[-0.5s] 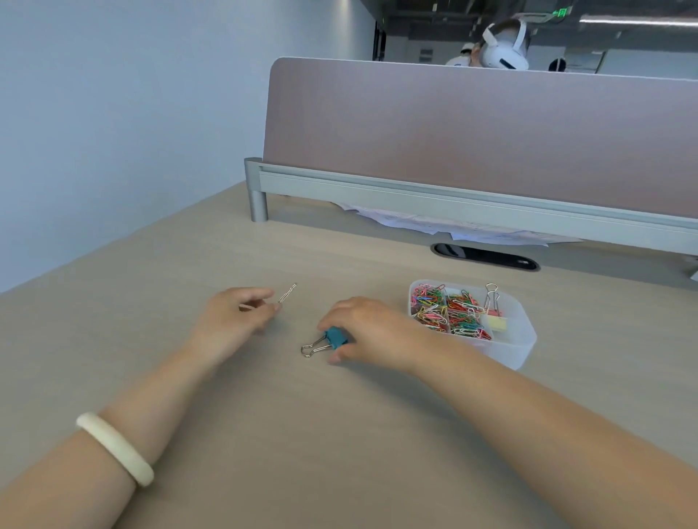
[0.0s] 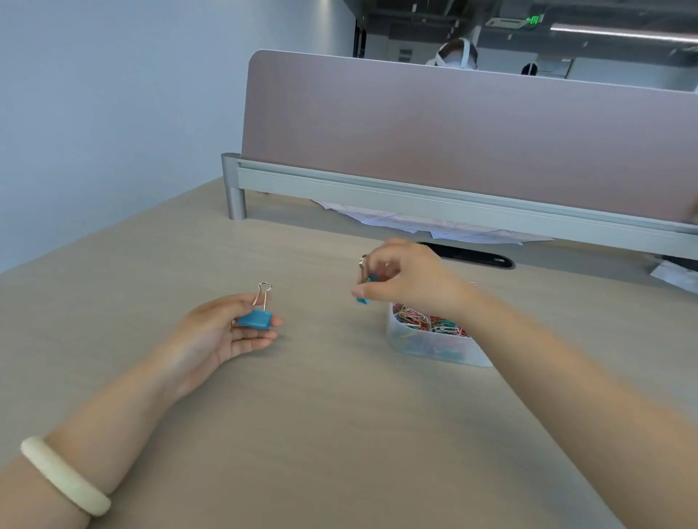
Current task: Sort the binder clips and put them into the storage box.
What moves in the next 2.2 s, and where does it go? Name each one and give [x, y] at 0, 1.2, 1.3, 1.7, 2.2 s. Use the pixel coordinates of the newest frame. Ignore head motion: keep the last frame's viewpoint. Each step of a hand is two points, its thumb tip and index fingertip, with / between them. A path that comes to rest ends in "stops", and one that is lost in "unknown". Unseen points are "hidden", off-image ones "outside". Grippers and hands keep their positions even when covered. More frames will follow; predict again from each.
blue binder clip: [256, 317] [455, 314] [456, 314] [491, 323] [486, 334]
teal binder clip: [364, 288] [495, 334] [496, 335] [506, 339] hidden
left hand: [252, 304]/[273, 298] [456, 273]/[459, 281] [459, 274]/[461, 283] [495, 288]/[501, 296] [490, 318]/[488, 300]
right hand: [352, 292]/[361, 286] [477, 308]/[482, 304] [482, 303]/[483, 302] [512, 288]/[502, 296] [504, 296]/[492, 299]

